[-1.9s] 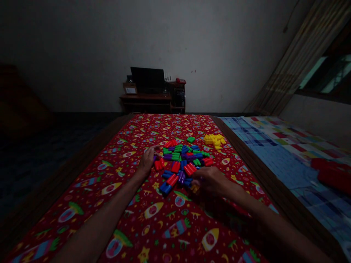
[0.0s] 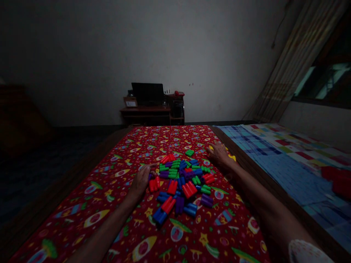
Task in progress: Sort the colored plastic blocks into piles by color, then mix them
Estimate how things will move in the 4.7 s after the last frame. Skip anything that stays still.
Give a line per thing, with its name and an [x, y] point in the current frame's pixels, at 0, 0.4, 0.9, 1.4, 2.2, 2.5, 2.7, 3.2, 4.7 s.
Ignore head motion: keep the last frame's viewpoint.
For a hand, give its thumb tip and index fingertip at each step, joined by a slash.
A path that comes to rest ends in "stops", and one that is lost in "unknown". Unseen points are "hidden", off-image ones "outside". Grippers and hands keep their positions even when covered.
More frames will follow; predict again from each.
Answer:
wide red block: [189, 189] [189, 189] [189, 189] [189, 189] [189, 189] [189, 189] [190, 205] [182, 231] [182, 231]
red block: [154, 184] [154, 184] [154, 184] [154, 184] [152, 185] [150, 191] stops
green block: [190, 153] [190, 153] [190, 153] [190, 153] [171, 163] hidden hidden hidden hidden
left hand: [150, 166]/[157, 165] [150, 166]/[156, 166] [151, 167]/[157, 166] [151, 167]/[157, 166] [148, 165]/[155, 158] [148, 165]/[155, 159] [149, 165]/[156, 159] [146, 165]/[152, 160] [152, 161]/[155, 161]
right hand: [209, 148]/[210, 145] [228, 145]/[223, 148] [221, 142]/[219, 150] [212, 147]/[212, 147] [173, 159]/[170, 165] [198, 162]/[192, 160] [199, 179]/[196, 170] [174, 166]/[170, 166] [199, 153]/[196, 150]

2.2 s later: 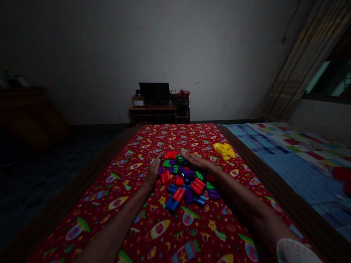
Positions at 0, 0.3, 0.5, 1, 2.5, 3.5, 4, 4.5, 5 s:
wide red block: [198, 186] [198, 186] [200, 195] [193, 217] stops
red block: [171, 155] [171, 155] [171, 155] [171, 155] [171, 155] [200, 147] hidden hidden hidden
left hand: [160, 159]/[165, 154] [160, 159]/[165, 154] [161, 160]/[166, 155] [158, 159]/[162, 155] [163, 156]/[165, 156] [175, 153]/[175, 151] [177, 157]/[179, 157] [190, 167]/[193, 168] [186, 171]/[182, 172]
right hand: [182, 154]/[179, 160] [205, 158]/[200, 156] [206, 173]/[203, 165] [184, 161]/[180, 161] [206, 149]/[203, 147] [199, 150]/[196, 151] [191, 154]/[188, 149] [197, 151]/[195, 150] [189, 162]/[192, 168]

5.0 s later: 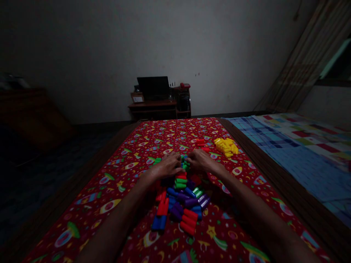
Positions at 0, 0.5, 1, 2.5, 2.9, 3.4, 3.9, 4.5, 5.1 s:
red block: [163, 207] [163, 207] [163, 207] [163, 207] [163, 207] [168, 204] [171, 181] [171, 177] [206, 148]
red block: [157, 183] [157, 183] hidden [165, 180] [178, 162] hidden hidden hidden hidden
red block: [161, 197] [161, 197] [161, 197] [161, 197] [161, 197] [169, 191] [172, 171] hidden hidden
left hand: [184, 170]/[180, 171] [169, 156]/[167, 159] [188, 175]/[189, 175] [164, 184]/[162, 180] [168, 177]/[165, 174] [172, 193]/[166, 191] [175, 180]/[171, 172] [175, 178]/[170, 163] [177, 181]/[178, 175]
right hand: [187, 160]/[191, 166] [175, 189]/[185, 186] [203, 145]/[204, 147] [173, 178]/[174, 179] [182, 159]/[178, 159] [204, 141]/[200, 143] [176, 168]/[173, 171] [183, 158]/[186, 163] [206, 143]/[207, 144]

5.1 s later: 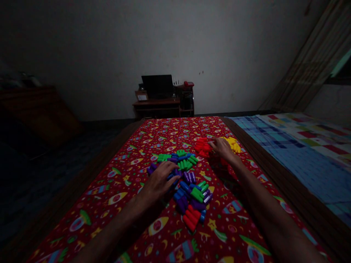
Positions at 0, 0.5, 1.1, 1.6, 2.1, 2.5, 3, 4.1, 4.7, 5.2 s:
wide red block: [191, 218] [191, 218] [191, 218] [198, 172] [202, 147] hidden hidden hidden hidden hidden
blue block: hidden hidden hidden hidden [200, 212] [200, 212] [200, 212] [200, 212] [203, 215] [205, 219]
left hand: [179, 176]/[180, 171] [194, 221]/[206, 202] [186, 200]/[187, 197] [175, 179]/[176, 181] [158, 160]/[161, 155] [150, 160]/[153, 155] [150, 161]/[153, 157] [167, 156]/[171, 154] [171, 180]/[173, 178] [166, 175]/[167, 174]
right hand: [209, 142]/[209, 142] [220, 162]/[219, 161] [201, 159]/[202, 163] [184, 226]/[184, 219] [207, 144]/[204, 141] [211, 138]/[207, 139] [196, 156]/[195, 143] [179, 155]/[175, 160] [199, 201]/[195, 193] [196, 188]/[191, 188]

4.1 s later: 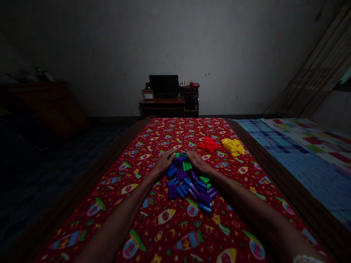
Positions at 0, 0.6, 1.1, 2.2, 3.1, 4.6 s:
purple block: hidden hidden hidden hidden [197, 186] [247, 167]
blue block: [205, 207] [208, 210] [211, 215] stops
left hand: [175, 154]/[178, 152] [178, 176]/[179, 175] [175, 171]/[175, 170] [186, 178]/[185, 176] [194, 186]/[194, 176] [179, 184]/[181, 179]
right hand: [186, 153]/[181, 158] [205, 197]/[201, 190] [203, 184]/[198, 184] [249, 162]/[250, 165] [202, 186]/[196, 181] [247, 164]/[245, 158]

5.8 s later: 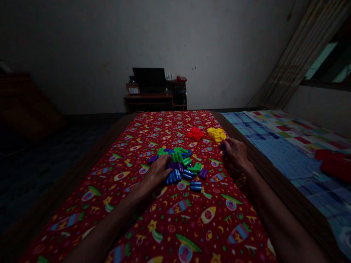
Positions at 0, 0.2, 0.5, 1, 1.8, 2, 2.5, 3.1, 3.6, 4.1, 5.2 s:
purple block: [172, 166] [176, 163] [176, 165] [180, 161] [226, 146] hidden hidden hidden hidden hidden hidden
purple block: hidden hidden hidden hidden [178, 162] [183, 163] [223, 145] hidden hidden hidden hidden
purple block: [153, 159] [153, 159] [153, 159] [153, 159] [153, 159] [153, 159] [152, 158] [179, 160] [235, 143] hidden hidden
purple block: hidden hidden hidden hidden hidden hidden [168, 151] [168, 151] [168, 151] [153, 150] [177, 158]
left hand: [171, 168]/[173, 162] [175, 167]/[176, 158] [178, 168]/[179, 158] [180, 164]/[177, 155] [180, 167]/[180, 160] [184, 169]/[184, 160] [156, 158]/[156, 153] [180, 168]/[181, 151] [162, 164]/[161, 160] [156, 153]/[152, 151] [178, 161]/[176, 157]
right hand: [224, 143]/[222, 141] [197, 155]/[193, 153] [187, 162]/[185, 160] [190, 158]/[186, 158] [229, 141]/[227, 141] [198, 154]/[194, 154] [227, 146]/[227, 149] [185, 165]/[179, 160] [236, 142]/[234, 140] [229, 141]/[227, 143] [183, 173]/[179, 156]

